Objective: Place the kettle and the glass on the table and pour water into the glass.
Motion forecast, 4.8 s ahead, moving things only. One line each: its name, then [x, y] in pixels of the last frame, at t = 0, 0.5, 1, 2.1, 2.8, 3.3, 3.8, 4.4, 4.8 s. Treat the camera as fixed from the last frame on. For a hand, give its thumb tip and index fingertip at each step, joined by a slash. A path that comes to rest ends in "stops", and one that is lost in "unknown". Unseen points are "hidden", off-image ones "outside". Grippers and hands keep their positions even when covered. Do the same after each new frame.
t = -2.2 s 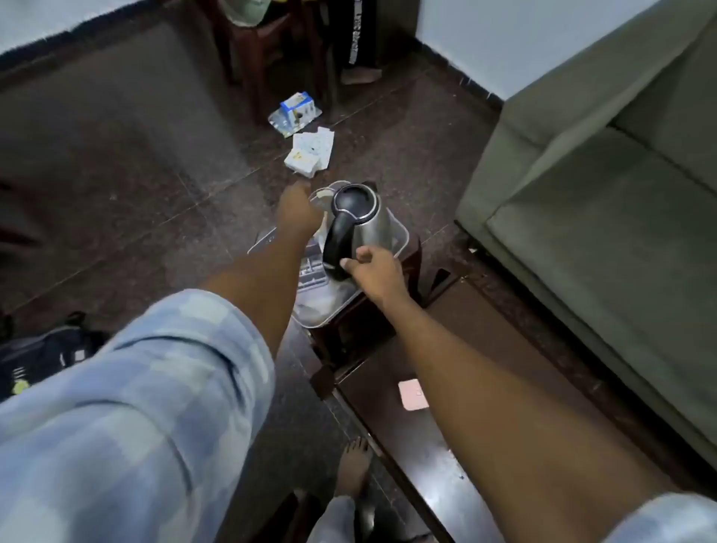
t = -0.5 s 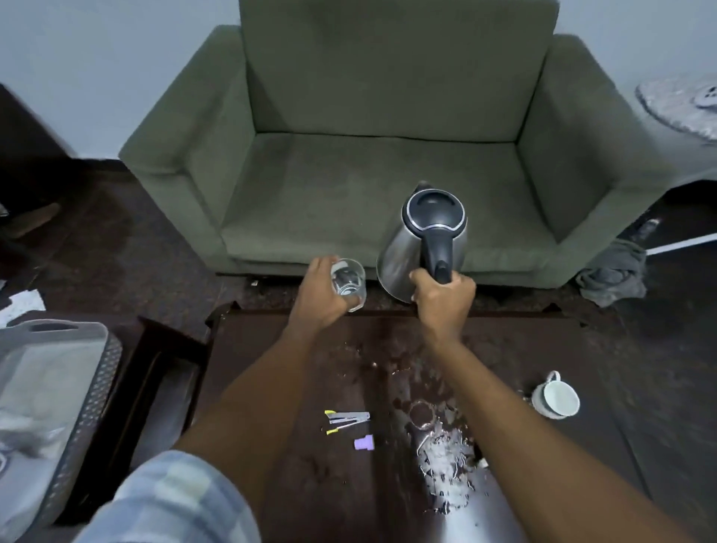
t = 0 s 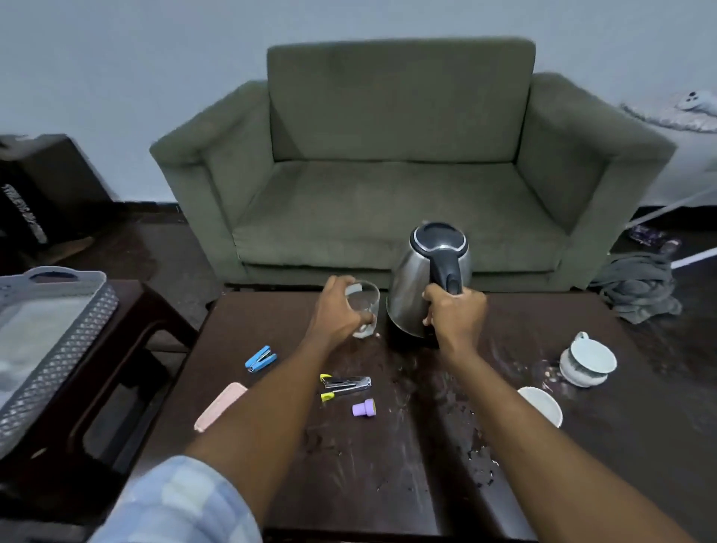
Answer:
steel electric kettle: [429, 280] [436, 320] [454, 290] [449, 299] [470, 280] [469, 281] [460, 307] [459, 302] [452, 316]
clear drinking glass: [362, 309] [372, 329] stops
left hand: [373, 319]/[357, 287] [388, 345]/[358, 297] [378, 346]/[361, 303] [372, 348]/[363, 305] stops
right hand: [427, 295]/[437, 314] [436, 332]/[450, 363] [462, 274]/[508, 283] [409, 278]/[440, 264] [429, 261]/[462, 241] [427, 263]/[463, 242] [427, 287]/[465, 273] [424, 285]/[463, 268] [427, 297]/[463, 288]

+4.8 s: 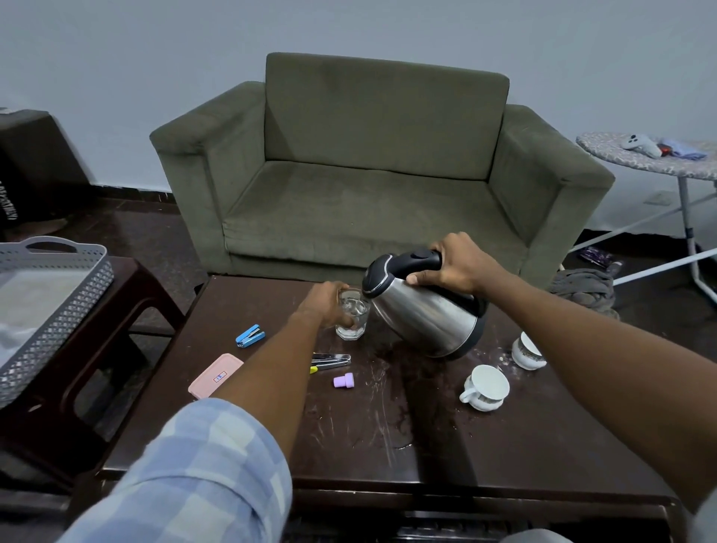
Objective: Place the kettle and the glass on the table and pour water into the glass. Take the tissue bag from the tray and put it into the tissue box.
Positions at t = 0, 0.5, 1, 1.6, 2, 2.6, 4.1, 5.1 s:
steel electric kettle: [425, 306] [419, 300] [439, 294] [445, 290] stops
clear drinking glass: [352, 315] [352, 313] [373, 306] [379, 302] stops
gray compartmented tissue box: hidden hidden hidden outside outside outside [293, 326] [241, 410]
clear bag with blue zipper: hidden hidden hidden outside outside [78, 355] [395, 233] [385, 210]
stack of white tissues: hidden hidden hidden outside hidden hidden [387, 246] [391, 208]
left hand: [353, 327]/[348, 293] [355, 328]/[347, 290] [382, 319]/[365, 283] [330, 262]/[302, 229] [71, 251]/[30, 225] outside [320, 347]/[314, 292] [379, 138]/[378, 126]
right hand: [405, 280]/[435, 276] [431, 280]/[447, 293] [455, 280]/[465, 304] [479, 241]/[489, 250] [130, 226]/[177, 202] [15, 339]/[24, 332] [425, 247]/[421, 249] [456, 115]/[467, 73]

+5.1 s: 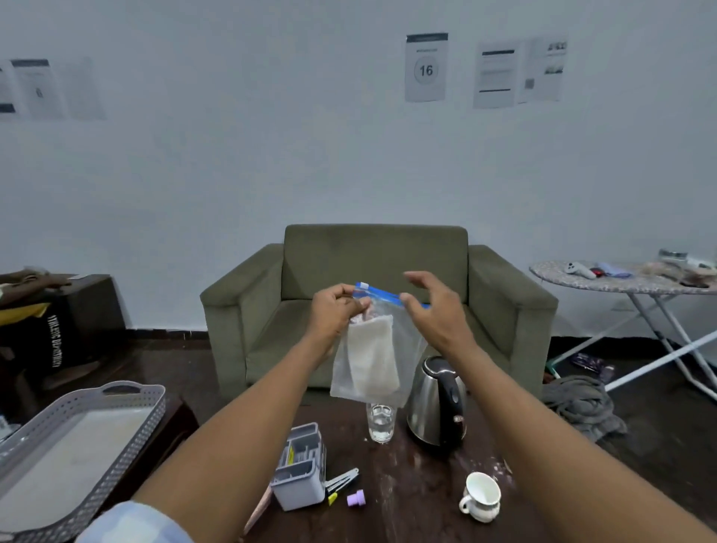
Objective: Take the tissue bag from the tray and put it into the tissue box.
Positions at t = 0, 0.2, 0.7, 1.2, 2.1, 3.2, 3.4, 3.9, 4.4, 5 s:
clear bag with blue zipper: [376, 345] [394, 349] [378, 352] [387, 334] [395, 331] [378, 358] [298, 408] [314, 444] [257, 542] outside
stack of white tissues: [373, 354] [393, 357] [369, 363] [382, 350] [381, 342] [396, 322] [394, 308] [329, 353] [284, 435] [284, 454]
left hand: [366, 307]/[365, 300] [384, 304]/[381, 298] [344, 280]/[351, 296] [346, 271]/[353, 287] [362, 292]/[368, 296] [334, 345]/[346, 330] [298, 357]/[304, 365] [332, 376]/[318, 375] [281, 468]/[266, 455] [279, 477]/[272, 471]
right hand: [405, 298]/[409, 276] [380, 290]/[380, 286] [371, 288]/[370, 293] [407, 292]/[401, 277] [417, 286]/[407, 287] [424, 295]/[422, 276] [417, 291]/[412, 267] [340, 354]/[362, 320] [300, 454]/[302, 456] [311, 467]/[304, 458]

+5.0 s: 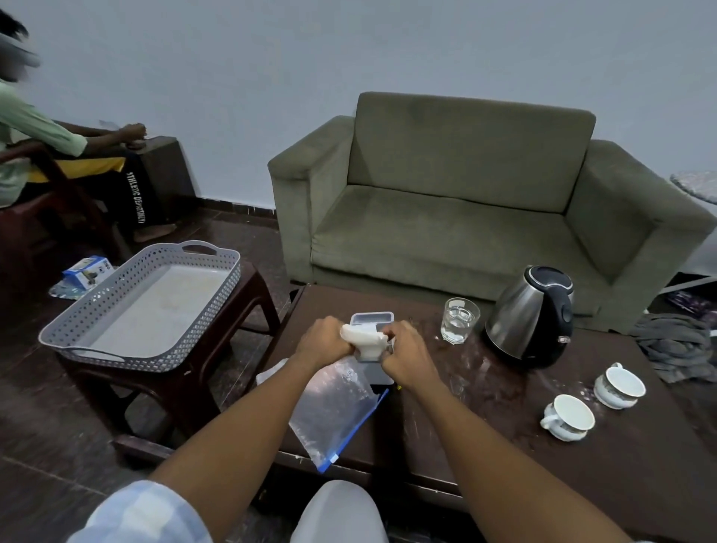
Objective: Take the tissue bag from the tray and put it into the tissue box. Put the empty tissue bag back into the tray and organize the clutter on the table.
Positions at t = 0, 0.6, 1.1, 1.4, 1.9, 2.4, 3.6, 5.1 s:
gray compartmented tissue box: [373, 347] [373, 347] [402, 314] stops
clear bag with blue zipper: [330, 412] [336, 410] [336, 392] [391, 317] [511, 226] [562, 195] [640, 134] [269, 274]
stack of white tissues: [365, 339] [365, 329] [407, 302] stops
left hand: [357, 359]/[350, 352] [361, 349]/[355, 326] [357, 344]/[359, 338] [383, 272]/[387, 265] [544, 164]/[521, 113] [638, 109]/[611, 97] [629, 4]/outside [230, 273]/[225, 268]
right hand: [389, 356]/[381, 346] [390, 359]/[384, 352] [424, 333]/[416, 314] [427, 289]/[406, 311] [550, 203]/[549, 181] [632, 133]/[651, 125] [657, 141]/[653, 143] [287, 291]/[307, 289]

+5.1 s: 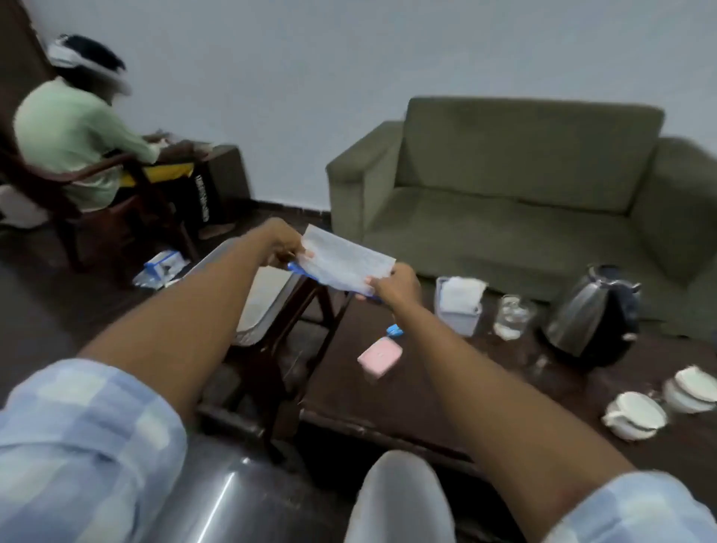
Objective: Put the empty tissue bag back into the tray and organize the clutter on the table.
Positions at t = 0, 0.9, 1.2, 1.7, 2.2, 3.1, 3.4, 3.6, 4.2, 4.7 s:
clear bag with blue zipper: [342, 263] [230, 315] stops
small blue clips: [394, 330] [394, 330] [394, 330] [413, 334] [407, 305] [279, 298] [238, 296] stops
bunch of yellow-tipped pens: [464, 364] [464, 364] [464, 364] [460, 369] [451, 333] [261, 299] stops
pink case: [380, 356] [380, 356] [380, 356] [380, 356] [380, 356] [380, 356] [380, 356] [380, 356] [405, 299] [237, 259]
small purple cap: [482, 380] [482, 380] hidden hidden hidden hidden hidden hidden [460, 324] [281, 266]
left hand: [307, 262]/[304, 257] [247, 283]/[246, 265] [394, 324]/[402, 312] [409, 341]/[405, 335] [401, 314]/[401, 306] [237, 284]/[227, 269] [331, 280]/[332, 267] [403, 347]/[381, 321] [409, 312]/[398, 285] [240, 271]/[226, 251]
right hand: [358, 279]/[372, 278] [368, 317]/[364, 305] [476, 368]/[469, 349] [476, 378]/[473, 366] [465, 347]/[467, 341] [276, 278]/[287, 265] [414, 308]/[418, 303] [468, 353]/[478, 353] [461, 328]/[462, 326] [280, 261]/[286, 266]

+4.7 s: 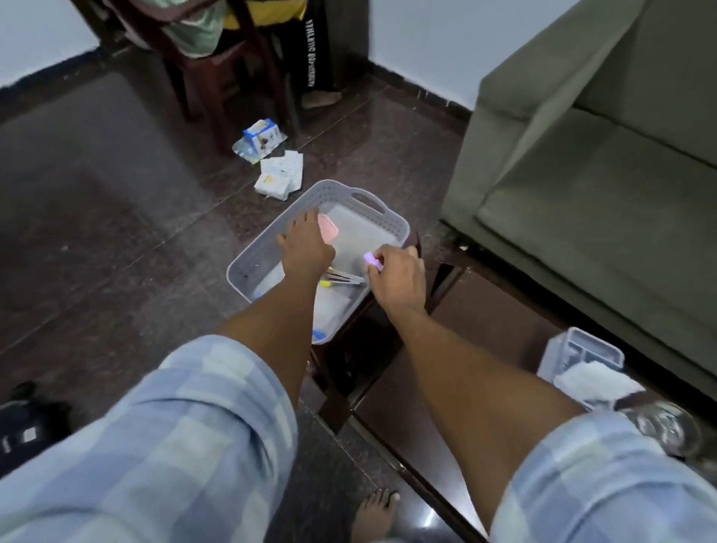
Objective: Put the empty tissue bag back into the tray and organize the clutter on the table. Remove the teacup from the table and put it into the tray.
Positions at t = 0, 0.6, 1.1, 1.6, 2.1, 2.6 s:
small purple cap: [372, 260] [350, 251] stops
white teacup: outside outside outside outside [546, 397] [354, 204]
white teacup: outside outside outside outside [550, 493] [382, 222]
left hand: [324, 251]/[314, 216] [417, 291]/[418, 260] outside outside [576, 424]/[555, 379] [358, 218]/[350, 198]
right hand: [373, 261]/[378, 268] [487, 339]/[487, 330] outside outside [549, 501]/[568, 476] [377, 227]/[387, 203]

